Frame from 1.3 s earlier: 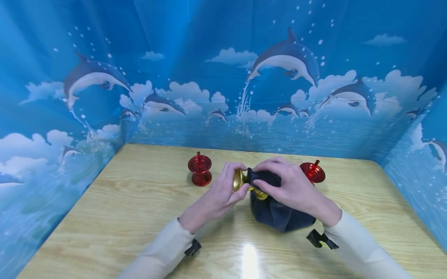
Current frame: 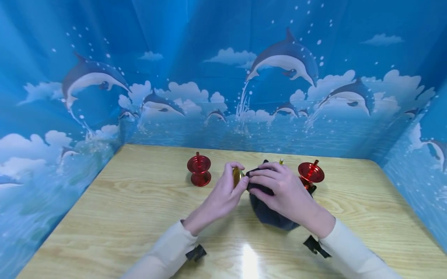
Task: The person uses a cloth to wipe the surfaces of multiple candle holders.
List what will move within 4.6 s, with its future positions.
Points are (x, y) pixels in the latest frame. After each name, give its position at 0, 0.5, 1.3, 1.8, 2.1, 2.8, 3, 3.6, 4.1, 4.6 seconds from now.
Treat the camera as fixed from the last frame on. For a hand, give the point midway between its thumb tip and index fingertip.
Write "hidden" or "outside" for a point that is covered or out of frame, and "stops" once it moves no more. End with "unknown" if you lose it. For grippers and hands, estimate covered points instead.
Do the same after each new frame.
gold candle holder: (240, 178) (256, 194) (257, 193) (264, 211) (263, 211) (257, 205) (255, 205) (257, 210) (258, 209) (253, 207)
dark blue cloth: (275, 208) (283, 209) (287, 209) (293, 214) (294, 215) (290, 215) stops
left hand: (245, 172) (251, 186) (249, 187) (261, 210) (260, 210) (256, 192) (253, 186) (254, 197) (252, 198) (249, 194)
right hand: (248, 188) (257, 182) (273, 169) (260, 196) (259, 198) (256, 191) (255, 192) (251, 196) (254, 198) (258, 196)

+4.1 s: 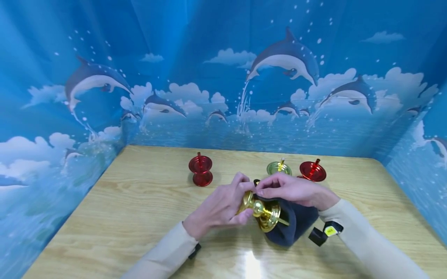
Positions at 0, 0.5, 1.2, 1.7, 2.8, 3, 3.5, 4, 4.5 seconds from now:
dark blue cloth: (292, 218) (290, 216) (291, 221) (285, 219) stops
left hand: (253, 198) (250, 193) (257, 207) (249, 190) (246, 185) (246, 193) (250, 194) (251, 192) (249, 188)
right hand: (255, 197) (259, 195) (256, 202) (260, 190) (268, 201) (269, 204) (273, 204) (257, 193) (256, 202)

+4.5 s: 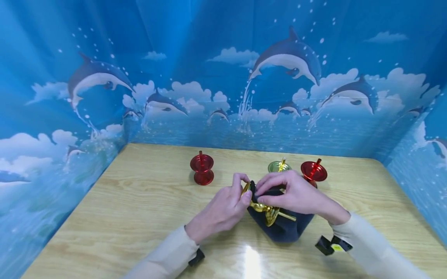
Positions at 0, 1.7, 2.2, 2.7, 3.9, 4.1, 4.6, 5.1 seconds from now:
gold candle holder: (261, 207) (261, 205) (265, 203) (269, 211) (264, 206) (265, 204) (262, 203) (253, 189)
dark blue cloth: (285, 218) (281, 219) (285, 219) (281, 232) (283, 224) (281, 222) (277, 220) (280, 208)
left hand: (251, 187) (250, 193) (255, 186) (260, 203) (256, 199) (256, 192) (254, 186) (242, 176)
right hand: (257, 200) (251, 207) (258, 188) (259, 197) (261, 191) (261, 190) (262, 194) (298, 167)

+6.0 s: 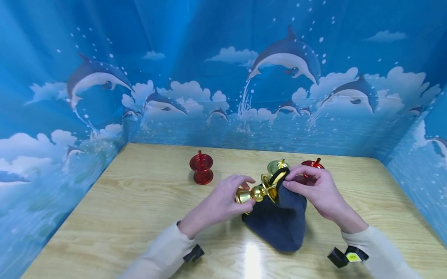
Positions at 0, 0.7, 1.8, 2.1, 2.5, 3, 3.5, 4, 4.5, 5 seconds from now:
gold candle holder: (258, 193) (256, 195) (251, 187) (247, 180) (246, 175) (245, 175) (245, 175) (245, 175) (248, 172) (242, 174)
dark blue cloth: (280, 215) (280, 218) (283, 209) (292, 208) (307, 208) (349, 201) (331, 214) (328, 217) stops
left hand: (255, 193) (258, 195) (253, 184) (249, 176) (246, 171) (246, 171) (246, 172) (245, 172) (246, 171) (240, 173)
right hand: (286, 183) (280, 184) (316, 176) (337, 176) (357, 175) (406, 160) (358, 168) (344, 172) (338, 176) (338, 169)

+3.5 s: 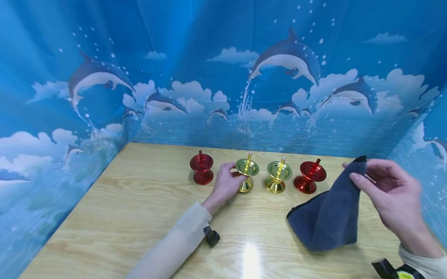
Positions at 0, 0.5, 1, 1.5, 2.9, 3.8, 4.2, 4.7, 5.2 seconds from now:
dark blue cloth: (330, 214) (328, 217) (327, 219) (327, 218) (323, 220) (319, 222) (311, 222) (299, 225) (299, 227)
red candle holder: (202, 168) (202, 168) (202, 168) (202, 168) (202, 168) (220, 169) (243, 187) (255, 197) (256, 199)
left hand: (246, 172) (245, 172) (246, 171) (240, 173) (202, 167) (222, 168) (246, 187) (260, 197) (262, 201)
right hand: (357, 169) (343, 172) (338, 177) (337, 170) (334, 179) (317, 177) (293, 177) (274, 187) (274, 194)

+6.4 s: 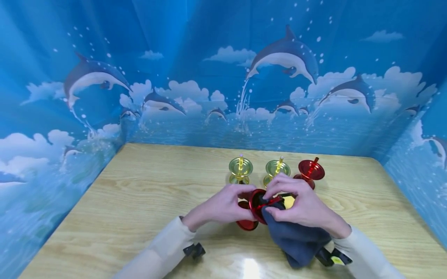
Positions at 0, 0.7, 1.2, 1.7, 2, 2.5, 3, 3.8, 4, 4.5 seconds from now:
red candle holder: (254, 210) (251, 215) (250, 212) (250, 211) (251, 219) (251, 212) (250, 194) (250, 184) (250, 184) (251, 196)
left hand: (263, 211) (258, 217) (259, 215) (258, 215) (255, 219) (257, 215) (256, 195) (254, 186) (254, 186) (250, 203)
right hand: (266, 206) (263, 212) (270, 208) (276, 205) (267, 213) (271, 207) (268, 196) (260, 197) (261, 197) (268, 203)

